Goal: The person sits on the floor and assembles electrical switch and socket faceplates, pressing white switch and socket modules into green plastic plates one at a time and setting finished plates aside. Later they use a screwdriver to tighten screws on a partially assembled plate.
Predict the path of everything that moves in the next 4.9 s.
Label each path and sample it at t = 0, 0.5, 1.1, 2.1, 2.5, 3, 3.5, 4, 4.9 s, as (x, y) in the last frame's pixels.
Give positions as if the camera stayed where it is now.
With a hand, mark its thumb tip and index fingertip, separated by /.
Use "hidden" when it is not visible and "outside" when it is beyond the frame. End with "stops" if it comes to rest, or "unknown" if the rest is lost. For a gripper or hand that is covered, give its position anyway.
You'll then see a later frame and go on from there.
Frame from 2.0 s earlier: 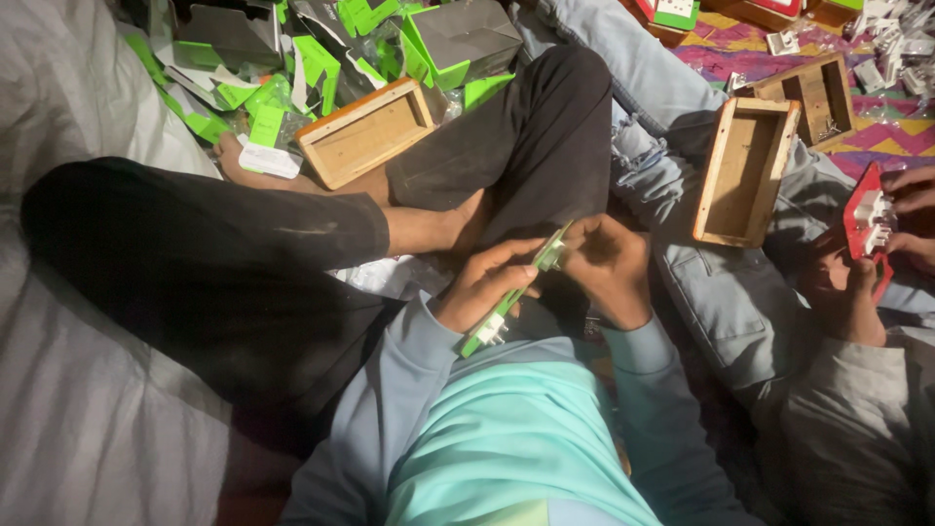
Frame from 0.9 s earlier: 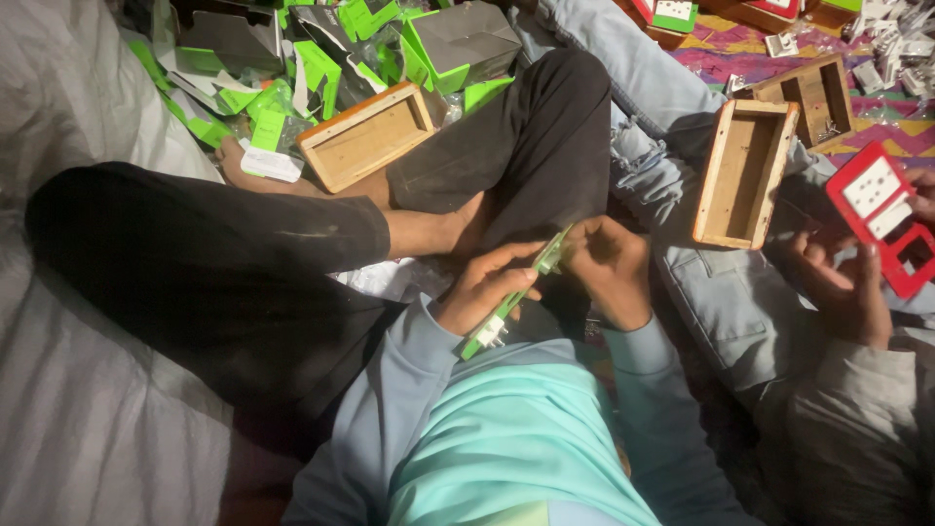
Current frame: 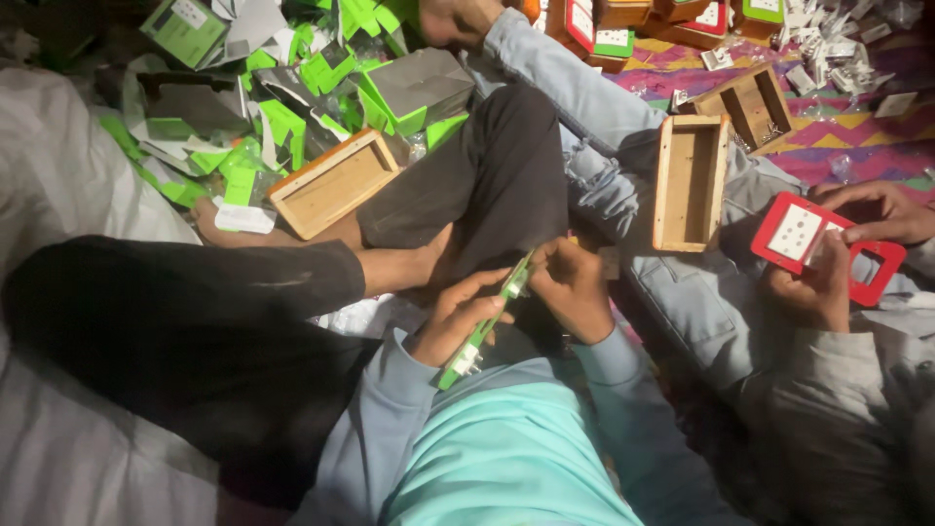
green plastic faceplate with sockets: (486, 320) (473, 320) (424, 327) (393, 314) (300, 340) (203, 333) (195, 337) (185, 340) (431, 323)
white switch module: hidden hidden hidden hidden hidden hidden (473, 187) (484, 221) (516, 314)
left hand: (495, 303)/(511, 274) (482, 302)/(497, 273) (406, 309)/(441, 282) (366, 295)/(410, 271) (288, 318)/(223, 279) (276, 248)/(207, 198) (270, 221)/(219, 169) (265, 275)/(225, 242) (476, 353)/(427, 274)
right hand: (529, 271)/(532, 265) (541, 275)/(544, 269) (534, 204)/(541, 200) (517, 220)/(523, 191) (467, 199)/(472, 159) (476, 164)/(472, 147) (485, 171)/(482, 161) (456, 209)/(459, 201) (537, 294)/(532, 286)

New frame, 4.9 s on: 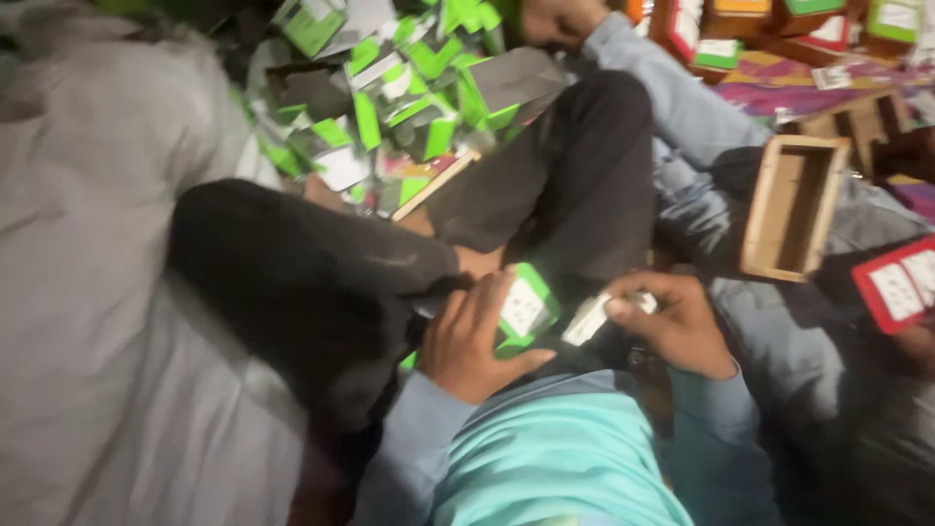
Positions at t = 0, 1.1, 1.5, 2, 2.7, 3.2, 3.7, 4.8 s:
green plastic faceplate with sockets: (504, 316) (508, 343) (516, 342) (512, 333) (515, 353) (523, 336) (524, 320) (513, 310)
white switch module: (587, 319) (551, 338) (512, 355) (499, 348) (486, 378) (498, 358) (513, 341) (496, 333)
small screwdriver: hidden (599, 345) (577, 356) (642, 351) hidden hidden (666, 359) (666, 359)
open wooden box: (435, 186) (435, 186) (435, 186) (435, 186) (444, 202) (433, 168) stops
left hand: (544, 352)/(507, 268) (473, 347)/(477, 310) (498, 353)/(484, 308) (516, 359)/(493, 320) (504, 381)/(485, 355) (519, 362)/(488, 331) (536, 365)/(475, 279) (516, 354)/(485, 315)
right hand: (612, 302)/(607, 293) (570, 347)/(565, 338) (538, 366)/(546, 366) (634, 309)/(631, 322) (461, 150)/(470, 148) (448, 107)/(459, 84) (530, 352)/(530, 331) (515, 332)/(523, 335)

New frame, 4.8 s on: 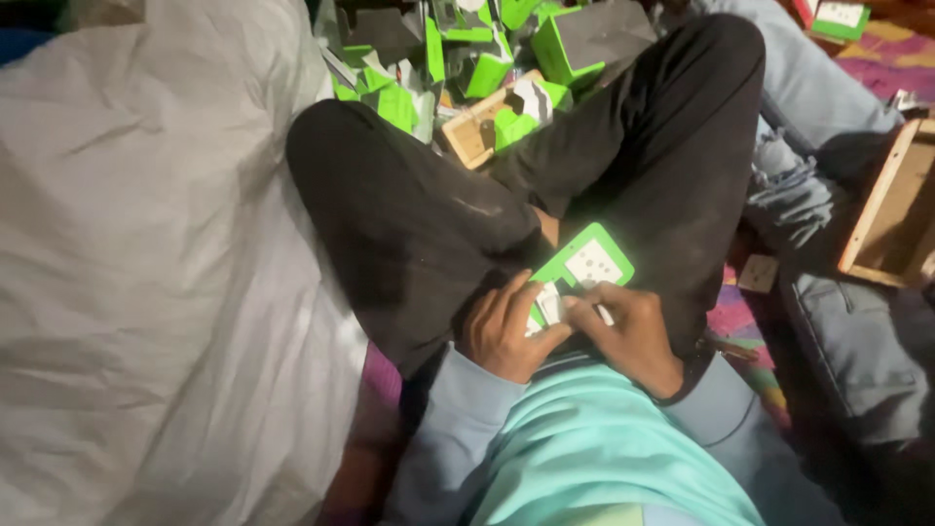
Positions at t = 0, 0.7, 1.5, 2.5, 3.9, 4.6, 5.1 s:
green plastic faceplate with sockets: (570, 281) (556, 277) (502, 280) (562, 264) (587, 264) (599, 256) (600, 257)
white switch module: (549, 302) (543, 285) (498, 296) (548, 278) (567, 281) (582, 272) (583, 274)
left hand: (567, 325)/(541, 282) (561, 314)/(529, 267) (530, 320)/(471, 270) (563, 299)/(540, 257) (577, 308)/(551, 263) (591, 293)/(557, 258) (594, 289)/(567, 256)
right hand: (571, 303)/(577, 307) (709, 371)/(714, 380) (703, 320)/(719, 310) (684, 221)/(685, 215) (712, 299)/(717, 294) (739, 288)/(726, 286) (749, 295)/(738, 291)

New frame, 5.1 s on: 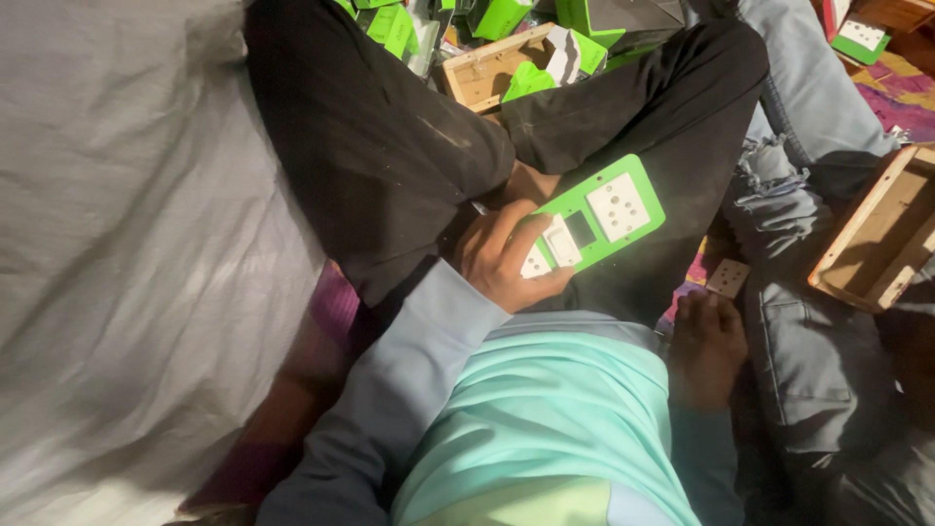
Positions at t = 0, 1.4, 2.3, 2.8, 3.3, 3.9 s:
green plastic faceplate with sockets: (581, 228) (580, 222) (564, 230) (555, 219) (557, 226) (535, 205)
white switch module: (561, 243) (565, 243) (543, 243) (537, 233) (541, 238) (514, 224)
left hand: (568, 261)/(548, 221) (562, 269)/(557, 219) (553, 291)/(535, 221) (547, 258)/(526, 210) (545, 266)/(532, 216) (525, 264)/(530, 256)
right hand: (713, 299)/(703, 294) (580, 229)/(586, 209) (625, 261)/(639, 215) (618, 247)/(631, 204) (620, 243)/(615, 222) (670, 282)/(671, 268)

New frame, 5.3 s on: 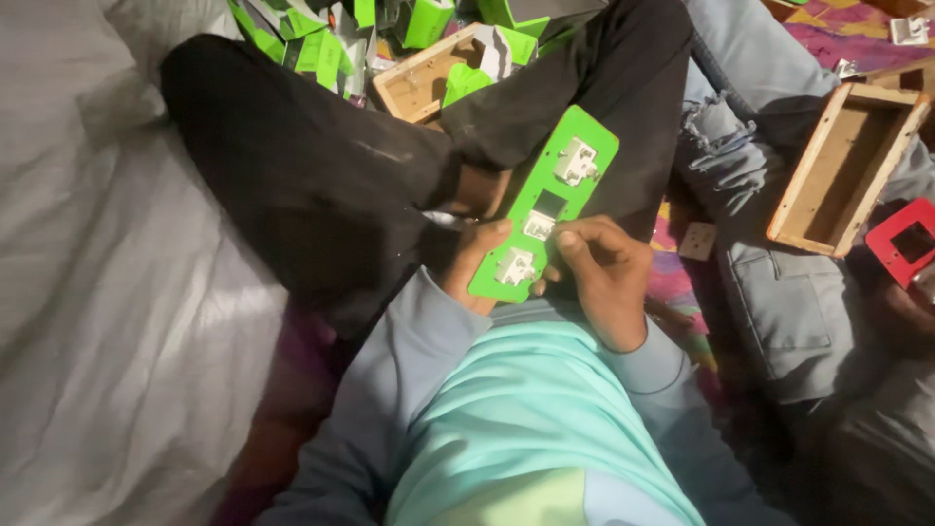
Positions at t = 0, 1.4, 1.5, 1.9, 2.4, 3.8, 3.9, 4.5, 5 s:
green plastic faceplate with sockets: (546, 205) (503, 202) (491, 204) (480, 211) (458, 209) (566, 239) (561, 239) (579, 233) (585, 239)
white switch module: (539, 225) (495, 219) (480, 219) (468, 227) (447, 226) (549, 252) (548, 248) (558, 241) (562, 244)
left hand: (504, 220)/(550, 222) (444, 200)/(513, 210) (451, 207)/(506, 213) (430, 244)/(476, 217) (446, 242)/(463, 214) (553, 275)/(551, 238) (555, 262)/(547, 229) (561, 267)/(568, 259) (564, 269)/(570, 262)
right hand: (565, 236)/(555, 239) (563, 259)/(517, 227) (558, 252)/(509, 228) (527, 281)/(496, 209) (524, 284)/(485, 227) (678, 254)/(671, 252) (664, 274)/(655, 266) (586, 268)/(575, 262) (592, 264)/(584, 271)

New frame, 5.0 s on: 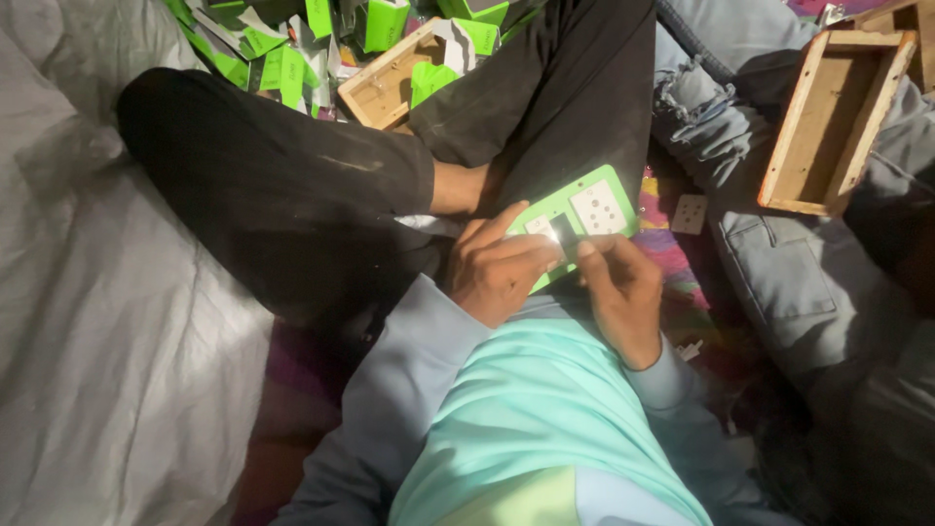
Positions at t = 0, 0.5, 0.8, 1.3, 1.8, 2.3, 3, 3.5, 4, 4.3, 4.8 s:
left hand: (549, 261)/(553, 253) (546, 259)/(556, 251) (544, 258)/(555, 253) (545, 258)/(554, 254) (544, 260)/(552, 258) (541, 255)/(540, 253) (551, 257)/(543, 250) (563, 296)/(562, 233) (559, 276)/(549, 219) (556, 261)/(536, 208) (552, 269)/(542, 218)
right hand: (579, 252)/(572, 260) (571, 276)/(570, 257) (581, 277)/(573, 255) (583, 277)/(576, 259) (578, 261)/(573, 255) (623, 258)/(628, 251) (568, 272)/(566, 244) (618, 246)/(615, 243) (672, 260)/(665, 239) (652, 260)/(668, 255) (629, 264)/(616, 256)

